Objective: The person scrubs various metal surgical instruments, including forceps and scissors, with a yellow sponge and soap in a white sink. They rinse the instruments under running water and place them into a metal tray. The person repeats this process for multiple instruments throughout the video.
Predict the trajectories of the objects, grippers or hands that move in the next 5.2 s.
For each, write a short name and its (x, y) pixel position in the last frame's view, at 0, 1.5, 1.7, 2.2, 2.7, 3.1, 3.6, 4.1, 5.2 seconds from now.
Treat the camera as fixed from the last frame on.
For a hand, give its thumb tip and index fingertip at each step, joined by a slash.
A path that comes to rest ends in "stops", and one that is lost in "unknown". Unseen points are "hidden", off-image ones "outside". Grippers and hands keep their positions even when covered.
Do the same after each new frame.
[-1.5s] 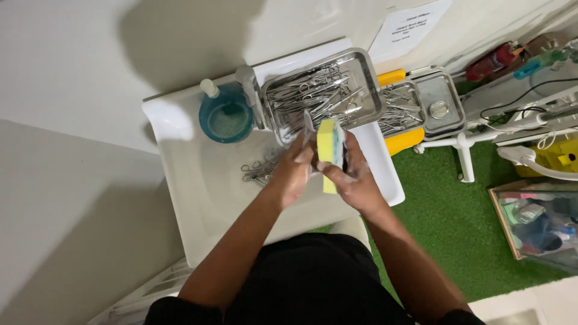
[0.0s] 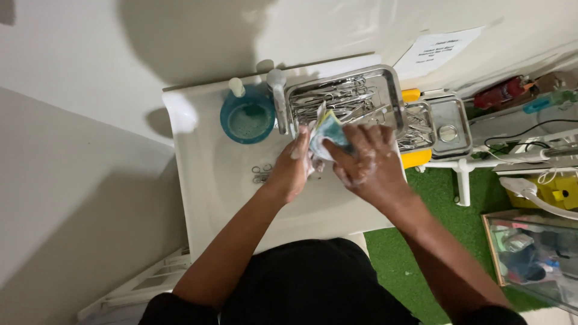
yellow and green sponge: (329, 135) (299, 154) (301, 148) (338, 153) (321, 180) (340, 129) (362, 115) (336, 164) (369, 181)
metal forceps: (316, 126) (296, 169) (293, 159) (295, 146) (300, 148) (328, 162) (320, 160) (294, 149) (277, 168)
left hand: (301, 128)/(326, 132) (284, 127)/(303, 130) (297, 127)/(326, 156) (281, 120)/(293, 128) (288, 122)/(305, 130) (317, 164)/(327, 154) (311, 156)/(323, 143) (291, 143)/(300, 140) (279, 176)/(278, 173)
right hand: (332, 161)/(325, 146) (304, 168)/(305, 146) (305, 160)/(309, 139) (343, 150)/(334, 144) (335, 191)/(319, 170) (335, 153)/(336, 143) (357, 138)/(357, 127) (341, 192)/(335, 174) (370, 196)/(372, 179)

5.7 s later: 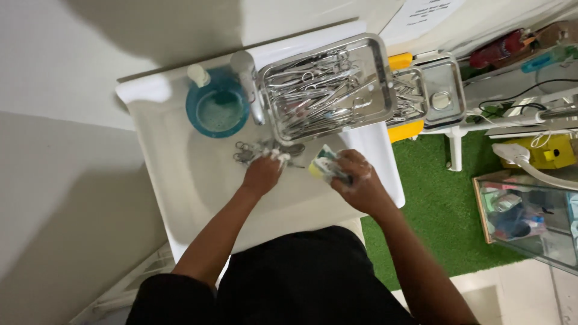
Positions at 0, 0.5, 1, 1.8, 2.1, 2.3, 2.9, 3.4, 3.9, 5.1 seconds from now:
yellow and green sponge: (327, 165) (333, 163) (337, 160) (391, 123) (352, 128) (364, 97) (381, 83) (386, 81) (339, 111) (328, 119)
slim flat metal instrument: hidden hidden hidden (341, 92) (318, 144) (320, 144) (327, 132) (317, 131) (301, 139) (289, 138)
left hand: (281, 168)/(279, 164) (312, 83)/(316, 76) (313, 84)/(310, 82) (339, 101)/(340, 92) (326, 140)/(334, 119) (325, 150)/(331, 134) (312, 158)/(324, 136) (303, 160)/(313, 140) (301, 156)/(303, 142) (294, 156)/(299, 134)
right hand: (332, 180)/(334, 164) (338, 179)/(340, 161) (341, 176)/(344, 159) (388, 143)/(396, 117) (360, 156)/(357, 130) (363, 132)/(358, 113) (368, 104)/(368, 109) (375, 95)/(388, 101) (332, 134)/(332, 136) (323, 132)/(335, 133)

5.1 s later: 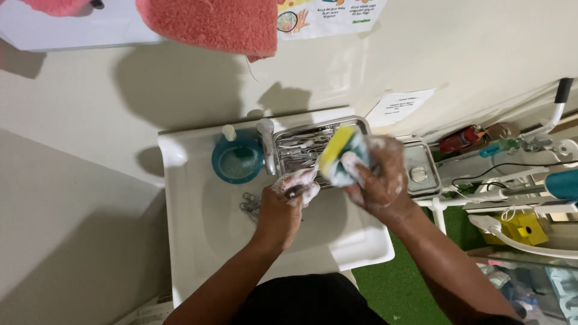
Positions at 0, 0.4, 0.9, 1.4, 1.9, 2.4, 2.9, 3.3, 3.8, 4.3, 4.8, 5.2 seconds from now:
yellow and green sponge: (344, 156) (331, 153) (320, 182) (368, 170) (344, 150) (374, 156) (361, 171) (366, 160) (383, 156) (379, 163) (372, 159) (319, 194)
slim flat metal instrument: (310, 176) (304, 179) (319, 157) (306, 150) (312, 154) (313, 158) (320, 167) (330, 176) (335, 177) (330, 182) (318, 192) (299, 213)
left hand: (315, 188)/(317, 174) (307, 187)/(311, 174) (302, 193)/(310, 179) (302, 179)/(307, 165) (299, 174)/(304, 154) (286, 168)/(295, 147) (314, 176)/(318, 166) (322, 192)/(329, 180) (328, 193)/(330, 181) (323, 198)/(324, 184) (308, 213)/(309, 204) (298, 221)/(303, 204)
right hand: (338, 169)/(351, 162) (338, 171)/(348, 147) (329, 206)/(316, 180) (372, 182)/(359, 155) (345, 166)/(351, 144) (361, 182)/(357, 168) (369, 174)/(370, 148) (373, 167)/(374, 146) (401, 147)/(408, 134) (386, 155)/(413, 152) (377, 156)/(397, 145) (323, 198)/(328, 178)

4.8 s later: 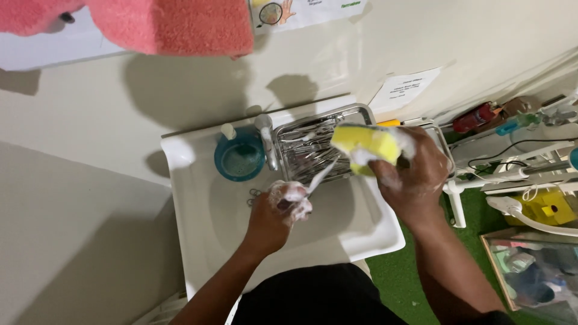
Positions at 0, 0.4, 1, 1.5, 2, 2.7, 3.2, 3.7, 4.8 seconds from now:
yellow and green sponge: (367, 147) (316, 185) (323, 184) (325, 174) (329, 165) (324, 171) (311, 200) (366, 186) (376, 206)
slim flat metal instrument: (315, 182) (299, 204) (303, 207) (307, 201) (302, 195) (304, 197) (291, 214) (270, 215) hidden
left hand: (306, 204)/(306, 195) (298, 212)/(303, 196) (302, 212)/(308, 208) (303, 217)/(306, 214) (297, 213)/(298, 212) (300, 211)/(301, 208) (301, 212)/(300, 207) (269, 215)/(265, 215) (302, 153)/(301, 152)
right hand: (372, 144)/(393, 131) (320, 188)/(324, 168) (322, 185)/(326, 172) (326, 185)/(334, 166) (328, 167)/(341, 161) (325, 176)/(336, 165) (312, 204)/(315, 183) (371, 177)/(371, 164) (388, 196)/(375, 192)

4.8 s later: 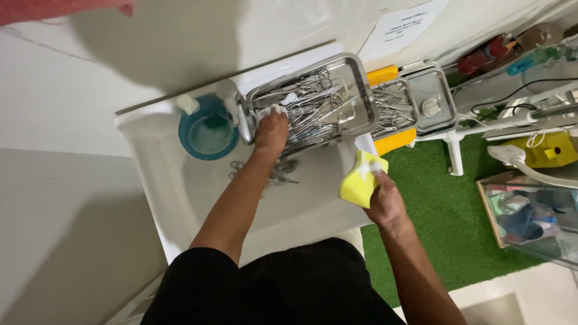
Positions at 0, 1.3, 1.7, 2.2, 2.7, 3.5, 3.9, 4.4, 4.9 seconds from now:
yellow and green sponge: (362, 179) (352, 172) (319, 165) (324, 157) (314, 162) (327, 161) (329, 156) (334, 128) (316, 154)
long thin metal probe: hidden (282, 128) (274, 152) (261, 157) (262, 156) (273, 141) (293, 146) (301, 162) (294, 170)
left hand: (282, 122)/(281, 120) (290, 141)/(291, 130) (286, 161)/(287, 153) (269, 162)/(270, 156) (271, 160)/(274, 156) (275, 160)/(283, 147) (288, 182)/(295, 156) (285, 191)/(293, 180) (290, 188)/(289, 180)
right hand: (374, 169)/(362, 162) (365, 159)/(352, 154) (313, 160)/(319, 145) (320, 154)/(334, 132) (314, 159)/(319, 141) (322, 155)/(326, 139) (323, 147)/(329, 132) (328, 141)/(343, 115) (310, 166)/(317, 141)

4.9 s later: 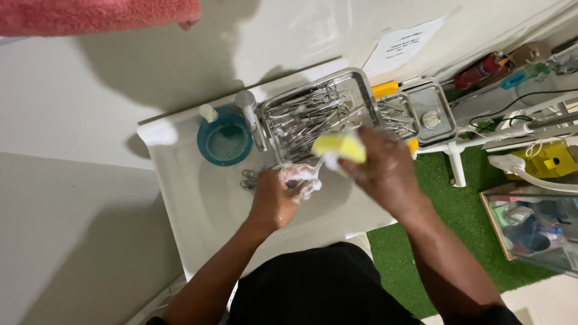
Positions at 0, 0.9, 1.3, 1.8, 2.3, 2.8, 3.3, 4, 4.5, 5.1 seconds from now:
yellow and green sponge: (340, 151) (378, 126) (356, 174) (334, 176) (314, 163) (329, 147) (330, 143) (332, 128) (308, 154) (330, 136)
long thin metal probe: (316, 168) (325, 159) (324, 167) (316, 168) (292, 138) (282, 155) (294, 143) (301, 158) (289, 173) (302, 164)
left hand: (313, 185)/(311, 178) (305, 179)/(305, 170) (298, 172)/(302, 162) (299, 155)/(304, 133) (298, 173)/(301, 159) (303, 167)/(305, 157) (300, 168)/(304, 159) (301, 182)/(305, 174) (290, 178)/(292, 168) (297, 181)/(305, 181)
right hand: (334, 163)/(341, 139) (369, 125)/(376, 109) (365, 170)/(354, 146) (331, 177)/(330, 142) (324, 174)/(323, 141) (326, 175)/(328, 144) (336, 170)/(335, 143) (333, 157)/(331, 143) (318, 171)/(318, 156) (336, 159)/(326, 153)

